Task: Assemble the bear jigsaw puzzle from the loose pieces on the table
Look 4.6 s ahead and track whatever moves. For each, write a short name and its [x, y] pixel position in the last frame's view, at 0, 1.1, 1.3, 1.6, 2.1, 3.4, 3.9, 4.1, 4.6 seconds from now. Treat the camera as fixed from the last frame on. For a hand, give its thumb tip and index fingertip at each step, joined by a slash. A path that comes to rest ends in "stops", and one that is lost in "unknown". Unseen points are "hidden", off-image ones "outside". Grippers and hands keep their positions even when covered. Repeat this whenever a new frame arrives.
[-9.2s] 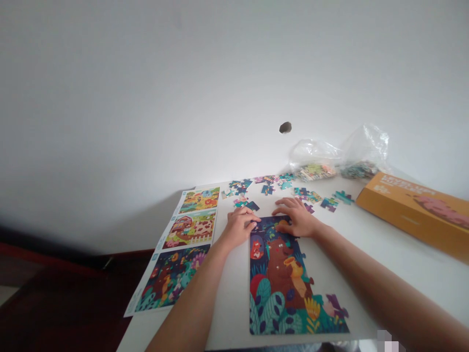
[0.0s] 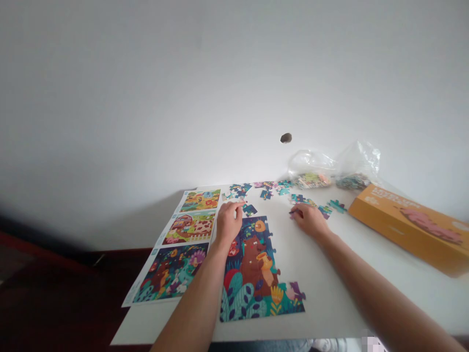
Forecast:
purple and pink puzzle piece: [297, 212] [285, 211] [287, 211] [286, 213] [287, 215] [280, 220] [278, 223] [283, 217] [282, 216]
left hand: [243, 209]/[248, 207] [253, 218]/[258, 213] [253, 218]/[257, 214] [267, 231]/[270, 224] stops
right hand: [297, 214]/[292, 212] [290, 213]/[279, 208] [295, 214]/[287, 210] [286, 217]/[283, 217] [280, 220]/[281, 212] [282, 216]/[275, 213] [278, 220]/[275, 217] [283, 214]/[282, 208] [295, 205]/[296, 200]

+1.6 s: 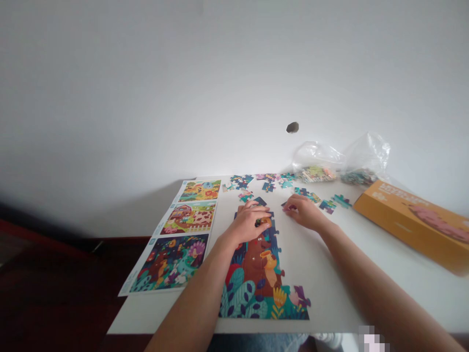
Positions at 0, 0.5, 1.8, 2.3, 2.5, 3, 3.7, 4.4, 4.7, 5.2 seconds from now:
purple and pink puzzle piece: [289, 206] [289, 208] [282, 214] [280, 217] [285, 211] stops
teal, navy and yellow puzzle piece: [328, 206] [328, 206] [328, 206] [328, 206] [328, 206] [328, 206] [328, 206] [313, 202] [314, 204] [307, 209]
right hand: [288, 211]/[285, 211] [282, 214]/[283, 206] [284, 209]/[277, 206] [280, 213]/[276, 210] [284, 207]/[283, 202] [297, 199]/[298, 194] [297, 200]/[311, 192] [309, 204]/[316, 193] [309, 204]/[314, 199] [299, 211]/[311, 211]

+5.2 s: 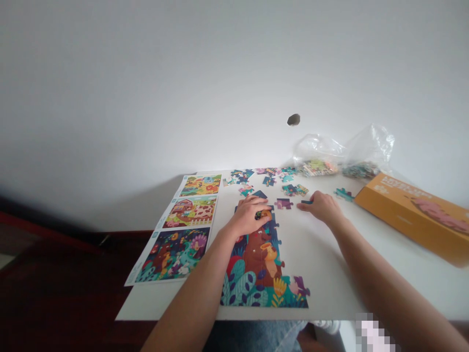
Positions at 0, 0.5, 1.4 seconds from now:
teal, navy and yellow puzzle piece: [307, 202] [303, 218] [295, 235]
left hand: [269, 217]/[272, 210] [282, 231]/[285, 215] [277, 225]/[284, 214]
right hand: [299, 204]/[311, 204] [294, 206]/[309, 210] [291, 229]/[300, 230]

